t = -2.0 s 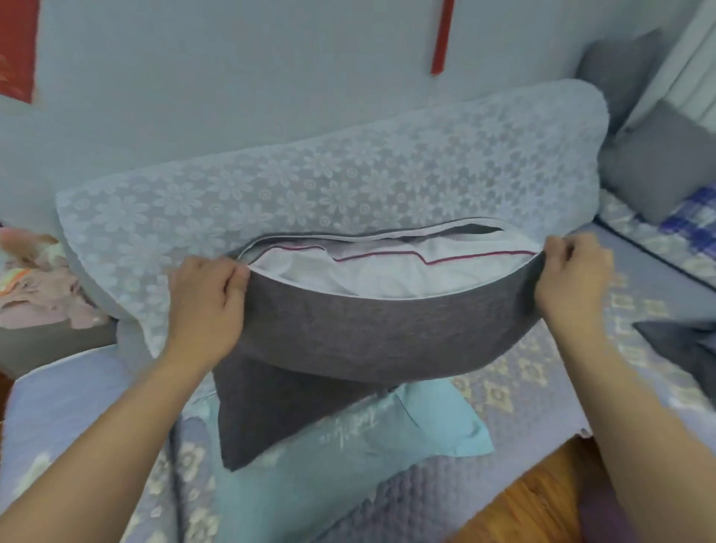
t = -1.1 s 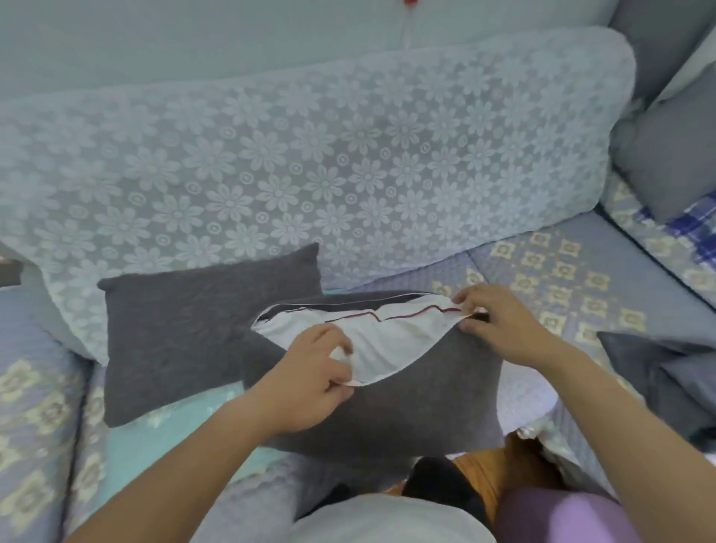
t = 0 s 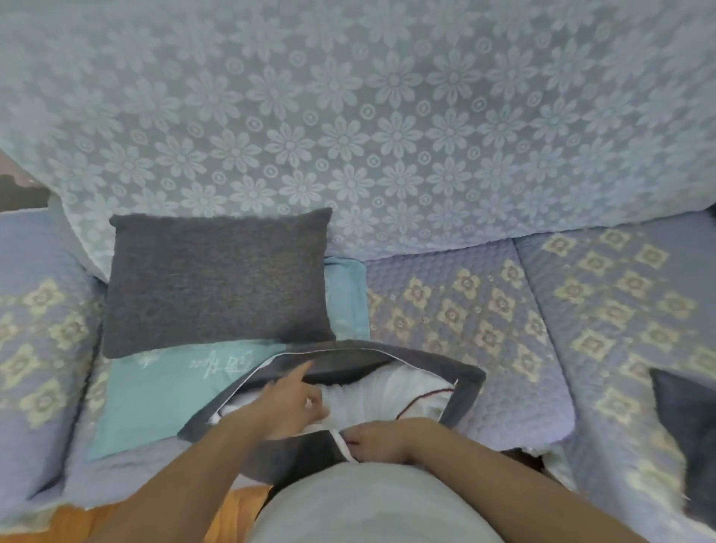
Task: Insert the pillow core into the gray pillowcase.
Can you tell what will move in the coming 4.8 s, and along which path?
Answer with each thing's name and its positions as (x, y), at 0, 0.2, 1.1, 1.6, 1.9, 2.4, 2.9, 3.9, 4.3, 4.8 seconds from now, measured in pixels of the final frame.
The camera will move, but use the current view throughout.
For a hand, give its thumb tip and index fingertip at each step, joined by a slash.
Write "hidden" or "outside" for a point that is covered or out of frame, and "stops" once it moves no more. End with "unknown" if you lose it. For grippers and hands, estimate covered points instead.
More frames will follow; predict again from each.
gray zippered pillowcase: (336, 420) (328, 419) (326, 411) (330, 402) (329, 397) (337, 396) (340, 396) (339, 423) (343, 422) (345, 414)
white pillow core with red piping: (364, 401) (346, 410) (354, 405) (345, 389) (352, 378) (343, 376) (339, 383) (348, 439) (352, 444) (341, 408)
left hand: (327, 409)/(320, 413) (300, 378)/(303, 346) (308, 398)/(311, 406) (306, 409)/(305, 407) (291, 405)/(302, 409) (328, 416)/(314, 406) (310, 413)/(304, 422) (299, 485)/(296, 482) (320, 470)/(314, 475) (316, 460)/(306, 454)
right hand: (338, 452)/(326, 441) (350, 456)/(340, 451) (366, 446)/(362, 446) (361, 394)/(370, 382) (425, 395)/(421, 396) (380, 366)/(379, 365) (378, 350)/(380, 353) (401, 407)/(393, 406) (401, 448)/(398, 433) (375, 376)/(377, 380)

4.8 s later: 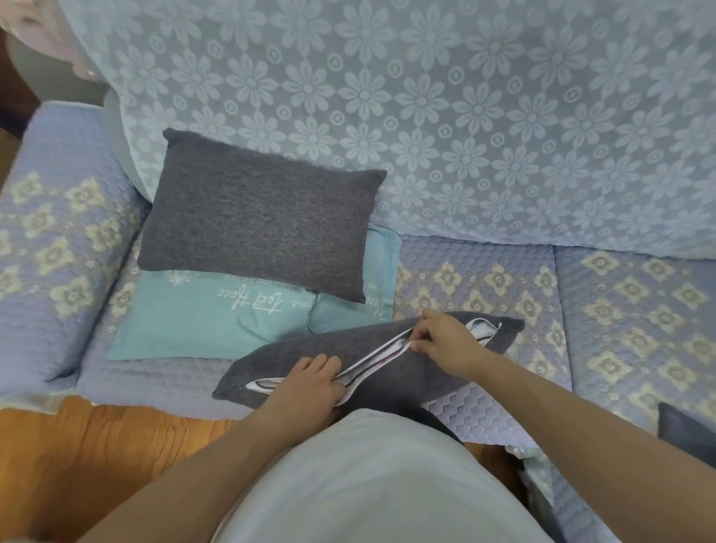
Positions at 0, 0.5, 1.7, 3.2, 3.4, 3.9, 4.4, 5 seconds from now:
gray zippered pillowcase: (375, 372) (362, 394) (581, 305) (573, 446) (601, 340) (508, 339) (447, 354) (558, 457)
white pillow core with red piping: (371, 366) (362, 377) (587, 292) (591, 357) (604, 358) (542, 266) (467, 310) (533, 411)
left hand: (339, 407)/(330, 401) (324, 394)/(334, 389) (541, 267)/(525, 282) (542, 335)/(532, 365) (551, 313)/(545, 342) (500, 249)/(495, 267) (382, 292)/(398, 311) (436, 370)/(439, 377)
right hand: (411, 344)/(412, 348) (406, 375)/(405, 381) (656, 289)/(665, 309) (626, 360)/(644, 384) (651, 340)/(657, 360) (650, 335)/(662, 293) (580, 322)/(582, 306) (683, 403)/(687, 419)

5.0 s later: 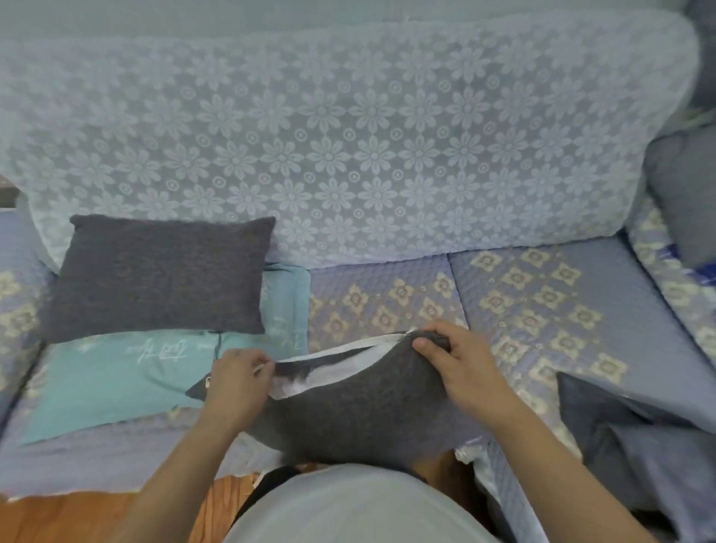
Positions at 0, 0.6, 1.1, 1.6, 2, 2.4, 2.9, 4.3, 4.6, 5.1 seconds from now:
gray zippered pillowcase: (352, 409) (346, 431) (337, 421) (338, 418) (332, 426) (333, 417) (334, 408) (359, 403) stops
white pillow core with red piping: (330, 374) (236, 424) (226, 424) (203, 427) (174, 440) (217, 423) (215, 412) (273, 394) (279, 403) (272, 397)
left hand: (269, 363)/(274, 369) (372, 365)/(381, 376) (341, 345)/(345, 372) (354, 344)/(341, 365) (332, 343)/(317, 355) (318, 350)/(311, 372) (313, 344)/(311, 360) (337, 389)/(343, 392) (356, 404)/(358, 390) (344, 392)/(352, 389)
right hand: (417, 337)/(412, 346) (377, 367)/(368, 359) (340, 372)/(336, 356) (353, 360)/(349, 357) (339, 372)/(331, 367) (344, 363)/(342, 364) (375, 343)/(373, 348) (362, 400)/(357, 381) (361, 396)/(356, 392) (353, 390)/(349, 388)

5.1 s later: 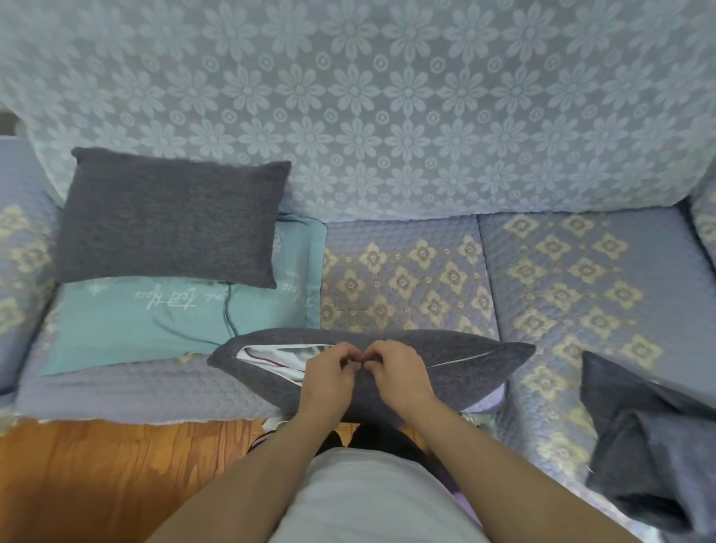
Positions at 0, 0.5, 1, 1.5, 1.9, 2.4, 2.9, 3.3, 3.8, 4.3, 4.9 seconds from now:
gray zippered pillowcase: (369, 376) (371, 388) (369, 387) (368, 386) (371, 384) (386, 374) (381, 344) (407, 266) (411, 319) (410, 296) (417, 298)
left hand: (356, 361)/(366, 359) (353, 378)/(358, 363) (360, 367)/(365, 369) (348, 364)/(346, 368) (334, 359)/(328, 361) (253, 326)/(242, 328) (270, 275)/(266, 280) (398, 298)/(398, 279) (423, 325)/(413, 314) (425, 274)/(421, 251) (395, 295)/(397, 280)
right hand: (367, 359)/(362, 356) (369, 369)/(366, 364) (365, 377)/(365, 366) (365, 367)/(361, 363) (379, 366)/(377, 367) (409, 356)/(405, 359) (484, 310)/(478, 313) (452, 291)/(466, 273) (437, 346)/(450, 333) (430, 277)/(442, 261) (423, 318)/(426, 303)

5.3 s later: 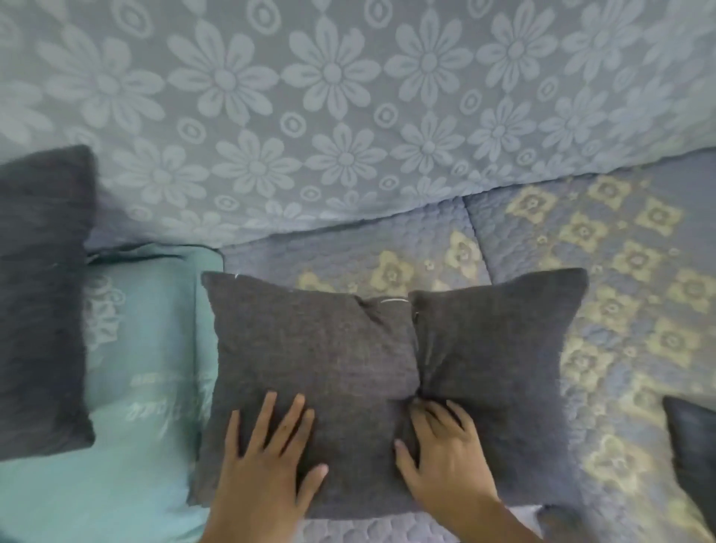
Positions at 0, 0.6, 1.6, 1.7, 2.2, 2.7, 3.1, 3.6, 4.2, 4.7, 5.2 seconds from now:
gray zippered pillowcase: (386, 397) (352, 382) (342, 369) (338, 383) (341, 378) (395, 385) (383, 370) (371, 353) (333, 351) (343, 367) (371, 369)
left hand: (320, 466)/(304, 424) (415, 396)/(388, 364) (416, 315)/(397, 304) (406, 368)/(383, 373) (426, 318)/(413, 284) (302, 354)/(254, 320) (292, 352)/(236, 329) (266, 405)/(216, 402) (390, 386)/(371, 342) (399, 440)/(377, 413) (393, 403)/(390, 361)
right hand: (397, 450)/(412, 425) (444, 388)/(450, 365) (492, 307)/(495, 276) (459, 333)/(457, 312) (470, 324)/(489, 302) (399, 291)/(407, 244) (457, 346)/(484, 311) (587, 324)/(584, 338) (598, 383)/(562, 386) (543, 299)/(549, 276) (445, 372)/(446, 318)

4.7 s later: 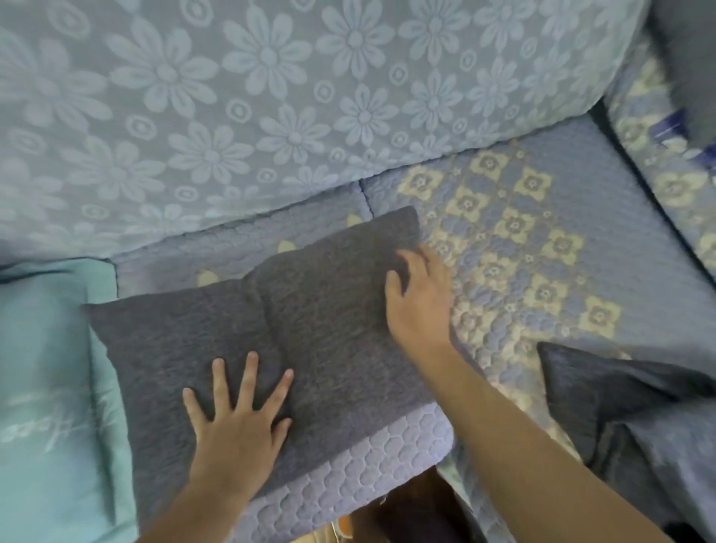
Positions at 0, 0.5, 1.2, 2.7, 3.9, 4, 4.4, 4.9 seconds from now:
gray zippered pillowcase: (280, 358) (310, 355) (334, 335) (509, 175) stops
gray rectangular pillow: outside outside outside hidden outside (16, 410) (179, 379) (160, 374)
left hand: (286, 415)/(276, 394) (284, 383)/(282, 345) (134, 377)/(123, 366) (437, 216)/(433, 219) outside outside (125, 401)/(102, 362) outside
right hand: (396, 270)/(404, 248) (326, 347)/(327, 298) (338, 350)/(359, 305) (497, 179)/(501, 160) outside (206, 305)/(221, 314) (299, 325)/(320, 294) (131, 496)/(68, 448)

